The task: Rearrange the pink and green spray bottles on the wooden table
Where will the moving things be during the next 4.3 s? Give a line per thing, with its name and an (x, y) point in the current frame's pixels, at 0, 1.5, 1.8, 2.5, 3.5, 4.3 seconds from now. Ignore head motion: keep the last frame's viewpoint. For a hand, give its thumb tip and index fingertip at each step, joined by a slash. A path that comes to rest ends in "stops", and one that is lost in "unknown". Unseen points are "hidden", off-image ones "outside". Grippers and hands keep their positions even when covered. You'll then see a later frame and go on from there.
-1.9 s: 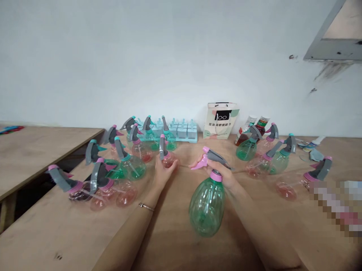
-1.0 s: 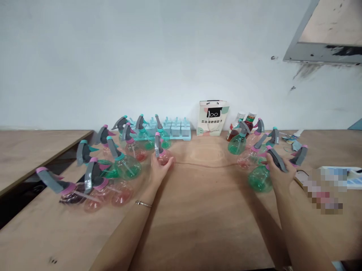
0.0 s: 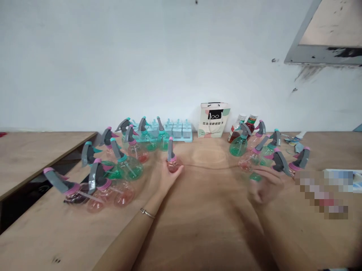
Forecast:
pink spray bottle: (173, 160) (200, 185) (201, 184) (203, 185) (215, 155) (221, 142)
green spray bottle with teal trigger: (163, 137) (170, 146) (172, 163) (175, 169) (175, 170) (178, 171)
left hand: (181, 166)/(171, 157) (178, 149)/(170, 142) (179, 171)/(170, 159) (182, 177)/(171, 161) (180, 178)/(170, 162) (185, 182)/(174, 163)
right hand: (244, 173)/(251, 166) (198, 145)/(195, 148) (203, 143)/(199, 148) (199, 144)/(196, 150) (215, 138)/(216, 137) (210, 149)/(215, 143)

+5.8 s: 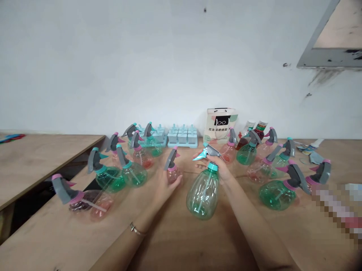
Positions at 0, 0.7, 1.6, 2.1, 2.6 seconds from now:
green spray bottle with teal trigger: (204, 189) (200, 187) (199, 198) (199, 191) (226, 167)
right hand: (207, 155)/(202, 154) (204, 154)/(202, 158) (198, 158)/(190, 168) (192, 163)/(189, 164) (224, 149)/(224, 147)

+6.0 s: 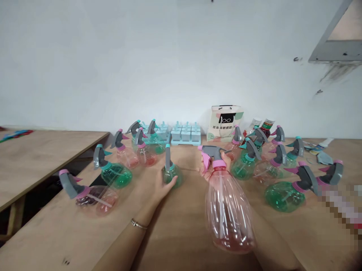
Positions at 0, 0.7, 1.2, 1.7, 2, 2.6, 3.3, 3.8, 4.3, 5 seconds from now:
pink spray bottle: hidden (216, 200) (203, 183) (243, 188) (254, 191) (261, 188) stops
green spray bottle with teal trigger: (171, 172) (178, 173) (178, 172) (179, 174) (179, 174) (183, 174) (202, 193) (218, 217) (212, 205) (209, 209)
pink spray bottle: (145, 152) (145, 152) (145, 152) (145, 152) (145, 152) (145, 152) (145, 152) (143, 150) (147, 152) (163, 162)
left hand: (175, 175)/(168, 165) (183, 182)/(176, 165) (183, 182)/(176, 165) (182, 181)/(176, 165) (182, 181)/(176, 165) (186, 187)/(179, 164) (158, 169)/(156, 163) (154, 153)/(133, 150) (156, 154)/(140, 151) (169, 166)/(158, 158)

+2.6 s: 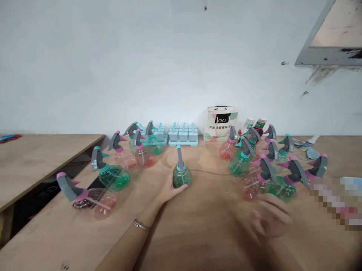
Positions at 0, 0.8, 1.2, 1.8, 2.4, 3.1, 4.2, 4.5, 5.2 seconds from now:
green spray bottle with teal trigger: (182, 173) (200, 188) (218, 207) (212, 198) (209, 201) (200, 166) (212, 144) (214, 141) (214, 141)
pink spray bottle: (143, 153) (143, 153) (141, 151) (145, 153) (161, 162) (165, 163) (167, 162) (181, 166) (200, 178)
left hand: (185, 185)/(177, 164) (157, 169)/(155, 163) (152, 154)/(131, 151) (154, 155)/(138, 153) (168, 166)/(156, 159) (171, 167)/(160, 159) (172, 167)/(161, 159) (186, 174)/(175, 163) (160, 143)/(146, 138)
right hand: (241, 201)/(243, 188) (204, 151)/(195, 154) (207, 161)/(186, 168) (205, 154)/(190, 160) (212, 159)/(189, 162) (200, 153)/(198, 150) (202, 152)/(217, 141) (180, 168)/(189, 146) (199, 144)/(192, 146)

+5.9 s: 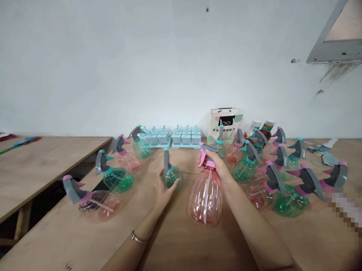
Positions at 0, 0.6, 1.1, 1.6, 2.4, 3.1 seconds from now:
pink spray bottle: (205, 192) (199, 189) (206, 192) (198, 192) (214, 163) (223, 167)
right hand: (203, 149)/(198, 156) (202, 149)/(199, 155) (206, 151)/(200, 155) (203, 152)/(198, 156) (213, 148)/(214, 148) (227, 147)/(226, 146)

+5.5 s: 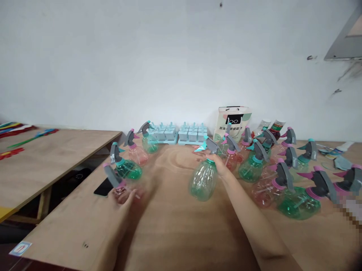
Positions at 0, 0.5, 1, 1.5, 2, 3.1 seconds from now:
green spray bottle with teal trigger: (204, 176) (208, 181) (204, 180) (202, 181) (202, 181) (236, 178)
pink spray bottle: (124, 190) (178, 167) stops
left hand: (138, 188)/(126, 187) (185, 170)/(177, 162) (184, 173)/(177, 163) stops
right hand: (205, 154)/(195, 151) (211, 147)/(204, 147) (208, 148)/(201, 151) (206, 151)/(198, 149) (204, 152)/(197, 150) (238, 161)/(241, 156)

